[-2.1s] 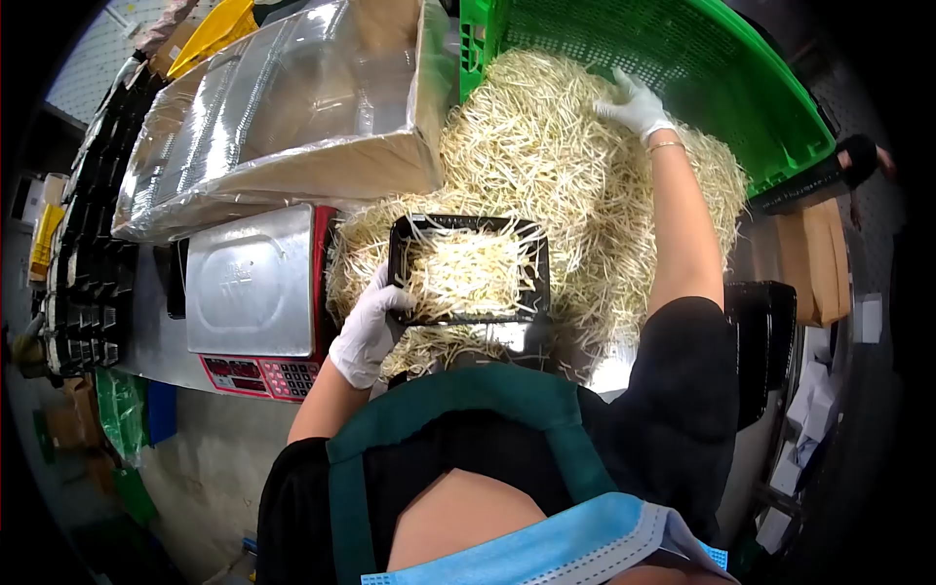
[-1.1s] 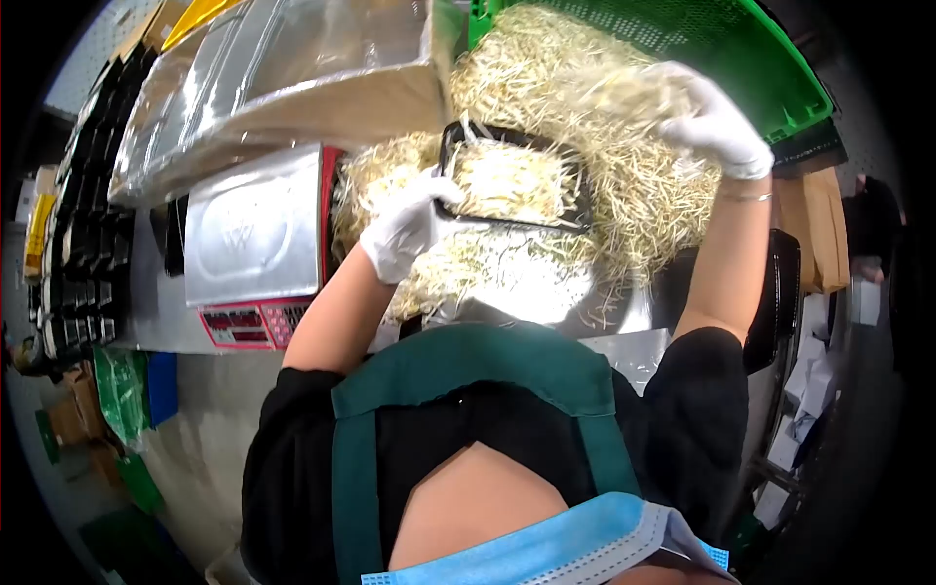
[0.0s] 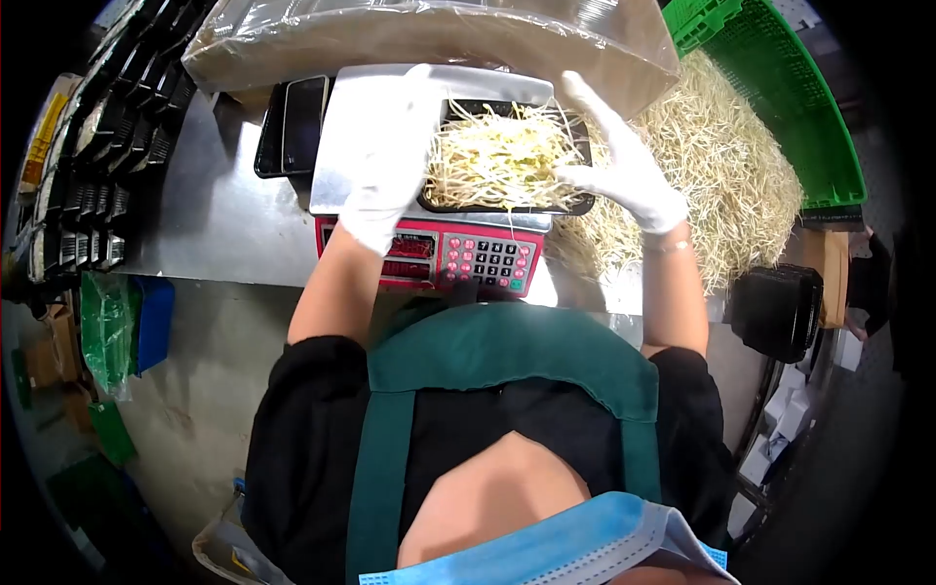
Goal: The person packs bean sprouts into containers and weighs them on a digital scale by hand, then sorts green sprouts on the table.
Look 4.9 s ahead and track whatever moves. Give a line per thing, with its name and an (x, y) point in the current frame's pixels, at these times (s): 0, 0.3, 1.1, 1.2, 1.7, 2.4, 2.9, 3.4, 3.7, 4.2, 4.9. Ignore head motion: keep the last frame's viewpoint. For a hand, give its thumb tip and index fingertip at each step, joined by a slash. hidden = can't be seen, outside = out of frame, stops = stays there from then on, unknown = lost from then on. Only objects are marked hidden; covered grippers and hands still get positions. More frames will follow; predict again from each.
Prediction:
left hand: (428, 101)/(423, 75) (509, 168)/(507, 119) (532, 187)/(533, 112) (550, 192)/(559, 98) (542, 176)/(561, 116) (263, 153)/(270, 127) (524, 182)/(534, 136) (562, 182)/(545, 139) (561, 171)/(559, 108) (519, 176)/(516, 123) (518, 153)/(501, 70)
right hand: (557, 174)/(571, 83) (515, 195)/(507, 131) (629, 227)/(645, 179) (587, 265)/(603, 217) (649, 227)/(647, 192) (649, 179)/(655, 134) (521, 158)/(518, 129) (653, 175)/(665, 146) (604, 179)/(621, 146) (612, 190)/(629, 152) (515, 150)/(501, 97)

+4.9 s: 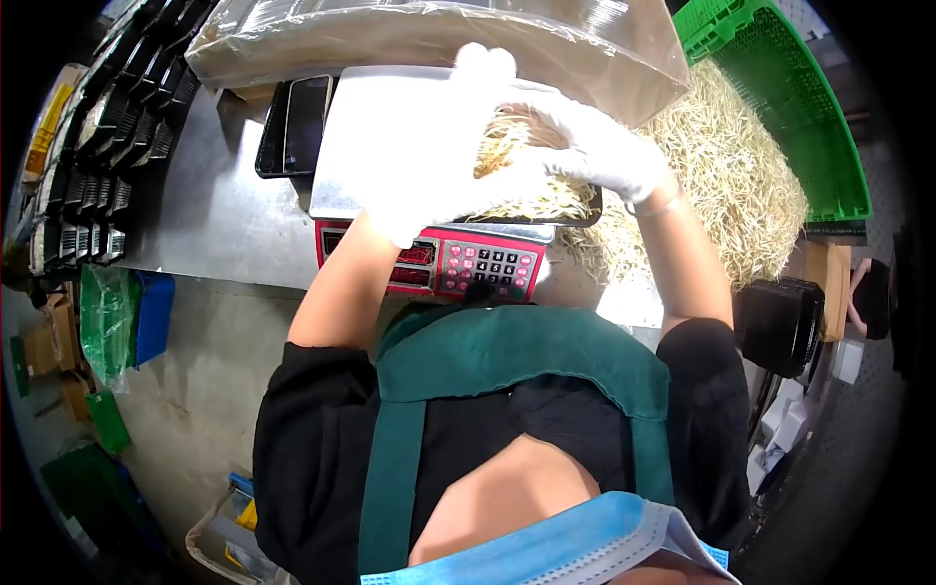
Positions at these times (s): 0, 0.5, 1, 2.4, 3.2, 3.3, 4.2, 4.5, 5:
black plastic tray: (512, 168) (512, 168) (507, 163) (495, 175) (500, 157) (500, 157) (500, 157) (500, 157) (499, 142)
clear plastic lid: hidden hidden hidden outside (493, 173) (510, 153) (484, 144) stops
left hand: (523, 163)/(507, 77) (442, 164)/(455, 113) (550, 184)/(535, 117) (491, 212)/(466, 92) (429, 205)/(441, 191) (457, 117)/(462, 100) (439, 91)/(429, 39) (465, 121)/(473, 75) (444, 200)/(462, 209)
right hand: (520, 159)/(506, 104) (622, 173)/(617, 127) (546, 141)/(542, 104) (483, 4)/(491, 5) (608, 200)/(613, 156) (617, 135)/(618, 115) (510, 127)/(529, 74) (497, 115)/(511, 66) (438, 100)/(453, 57)

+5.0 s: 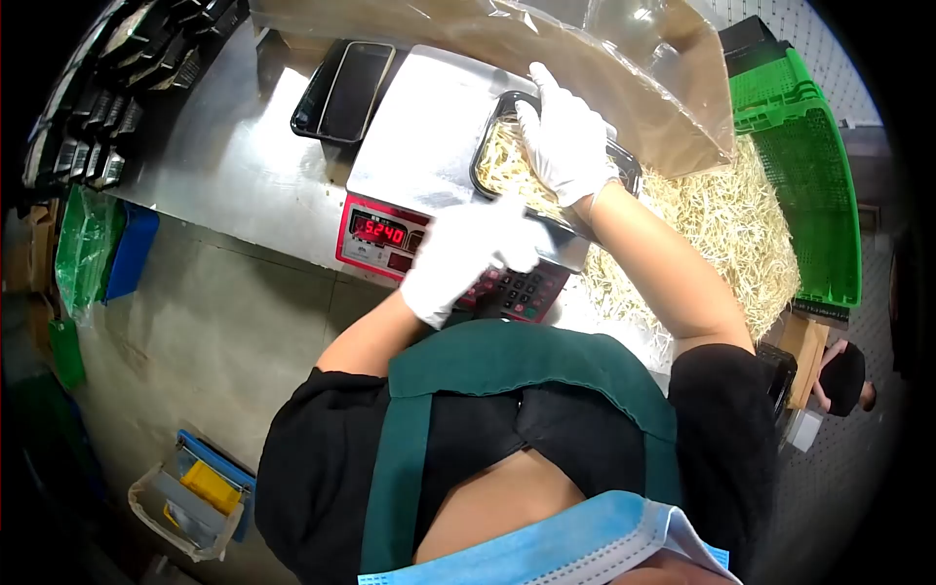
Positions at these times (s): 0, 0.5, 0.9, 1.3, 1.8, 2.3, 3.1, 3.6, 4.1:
black plastic tray: (553, 165) (519, 184) (443, 175) (131, 51) (639, 253) (762, 394) (696, 273) (638, 232) (641, 240)
clear plastic lid: (553, 162) (527, 197) (435, 188) (121, 57) hidden hidden hidden hidden hidden
left hand: (506, 214)/(514, 224) (478, 198)/(487, 183) (380, 208)/(397, 195) (118, 76)/(128, 75) (207, 79)/(215, 64) (363, 160)/(388, 161) (709, 274)/(701, 260) (662, 230)/(657, 220) (653, 237)/(652, 229)
right hand: (518, 110)/(541, 72) (583, 246)/(577, 224) (569, 190)/(580, 144) (619, 203)/(644, 180) (622, 293)/(648, 273) (769, 414)/(783, 423) (739, 352)/(759, 323) (740, 273)/(771, 255) (762, 273)/(768, 270)

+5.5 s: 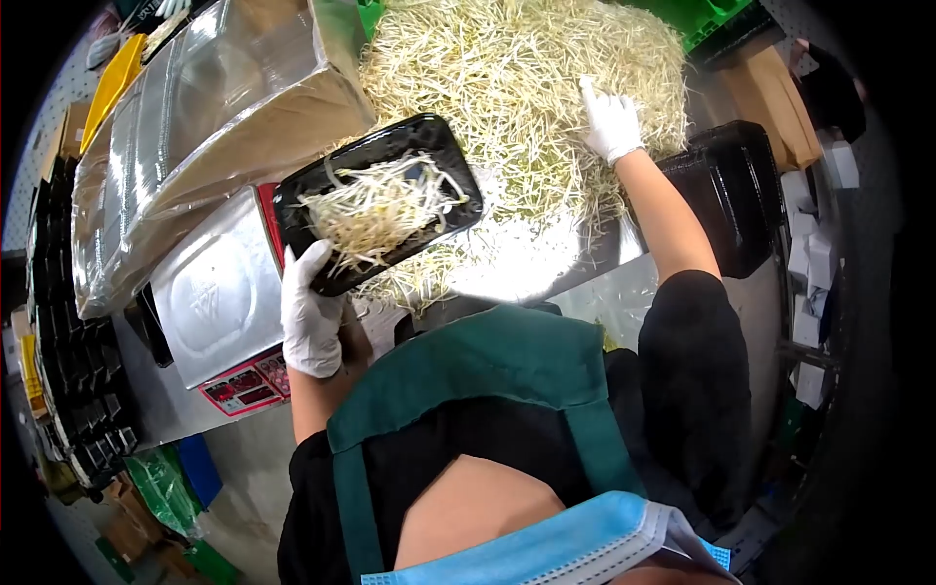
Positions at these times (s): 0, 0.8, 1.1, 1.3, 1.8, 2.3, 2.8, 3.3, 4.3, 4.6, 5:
black plastic tray: (379, 203) (242, 294) (330, 247) (365, 241) (507, 218) (466, 218) (444, 228) (393, 240) (396, 244) (458, 220) (317, 278)
handful of bean sprouts: (376, 209) (251, 297) (331, 255) (366, 249) (497, 230) hidden hidden hidden hidden hidden hidden
handful of bean sprouts: hidden hidden (495, 163) (499, 154) (577, 142) (452, 212) hidden hidden hidden hidden hidden
handful of bean sprouts: hidden hidden hidden hidden hidden hidden (630, 128) (620, 133) (540, 135) (476, 184) hidden
left hand: (318, 245)/(319, 220) (209, 355)/(212, 321) (269, 295)/(273, 256) (296, 281)/(304, 250) (471, 228)/(482, 202) (432, 249)/(433, 194) (393, 266)/(387, 214) (342, 288)/(337, 236) (340, 286)/(339, 255) (407, 265)/(411, 212) (298, 328)/(284, 262)
right hand: (584, 135)/(585, 76) (517, 138)/(524, 81) (497, 197)/(491, 117) (508, 186)/(490, 121) (597, 176)/(539, 79) (465, 241)/(431, 178) (613, 98)/(681, 101) (626, 116)/(628, 93) (556, 154)/(545, 110) (500, 232)/(459, 130) (340, 326)/(278, 234)

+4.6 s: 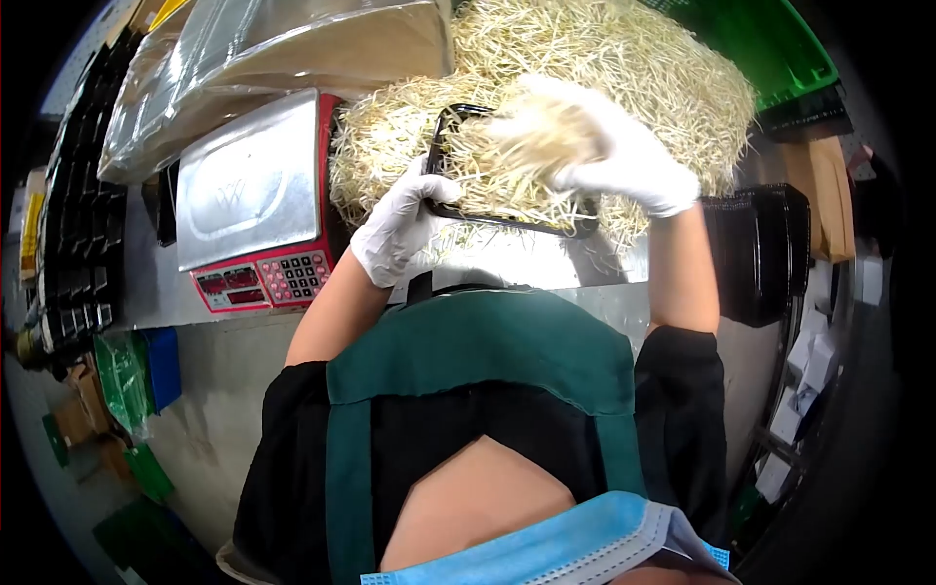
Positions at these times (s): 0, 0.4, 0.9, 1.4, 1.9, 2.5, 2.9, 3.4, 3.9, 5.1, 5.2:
black plastic tray: (512, 171) (380, 163) (239, 197) (255, 195) (257, 188) (224, 243) (230, 212) (240, 213) (256, 187) stops
left hand: (449, 196)/(467, 153) (322, 219)/(331, 155) (180, 182)/(184, 151) (229, 198)/(226, 161) (252, 213)/(228, 157) (225, 264)/(196, 207) (243, 226)/(194, 170) (228, 224)/(203, 172) (228, 219)/(214, 166) (235, 225)/(197, 178) (343, 269)/(355, 234)
right hand: (555, 183)/(542, 87) (369, 223)/(341, 117) (229, 230)/(214, 168) (278, 196)/(246, 161) (258, 200)/(242, 158) (241, 155)/(229, 157) (309, 126)/(303, 119) (221, 185)/(220, 140) (226, 196)/(225, 164) (425, 164)/(447, 91) (417, 175)/(421, 101)

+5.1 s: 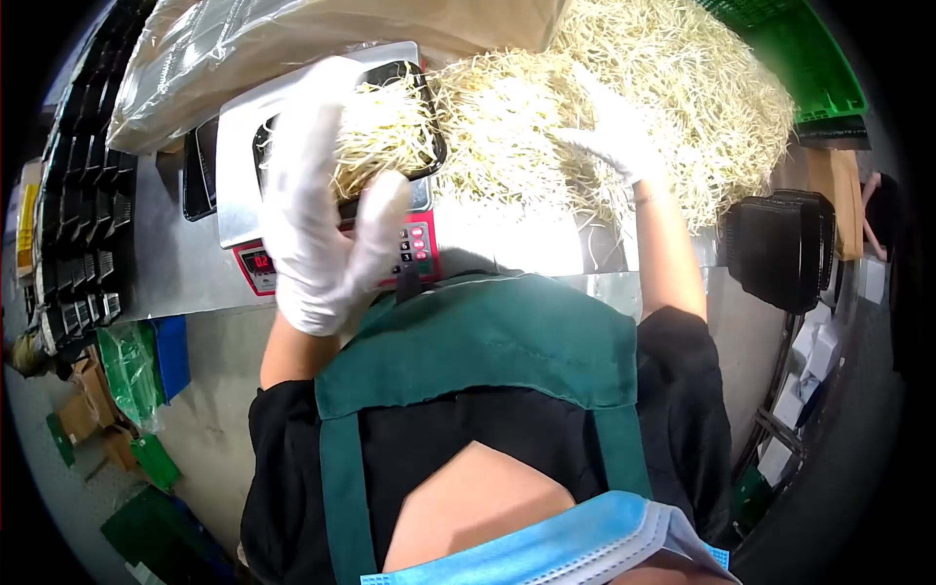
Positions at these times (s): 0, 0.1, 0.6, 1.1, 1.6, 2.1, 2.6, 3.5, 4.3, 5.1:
handful of bean sprouts: hidden hidden (544, 111) (544, 114) (589, 130) (530, 69) (362, 123) hidden hidden hidden
left hand: (407, 178)/(369, 99) (509, 245)/(531, 208) (530, 182)/(507, 113) (543, 154)/(524, 70) (512, 262)/(511, 182) (270, 311)/(278, 259) (365, 163)/(326, 84) (316, 172)/(311, 97) (337, 169)/(321, 129) (336, 203)/(325, 133)
right hand: (547, 141)/(569, 71) (523, 150)/(539, 75) (561, 129)/(558, 105) (553, 95)/(559, 90) (615, 128)/(602, 104) (578, 76)/(551, 32) (405, 107)/(342, 59) (563, 179)/(553, 98) (322, 203)/(313, 162) (534, 116)/(535, 92)

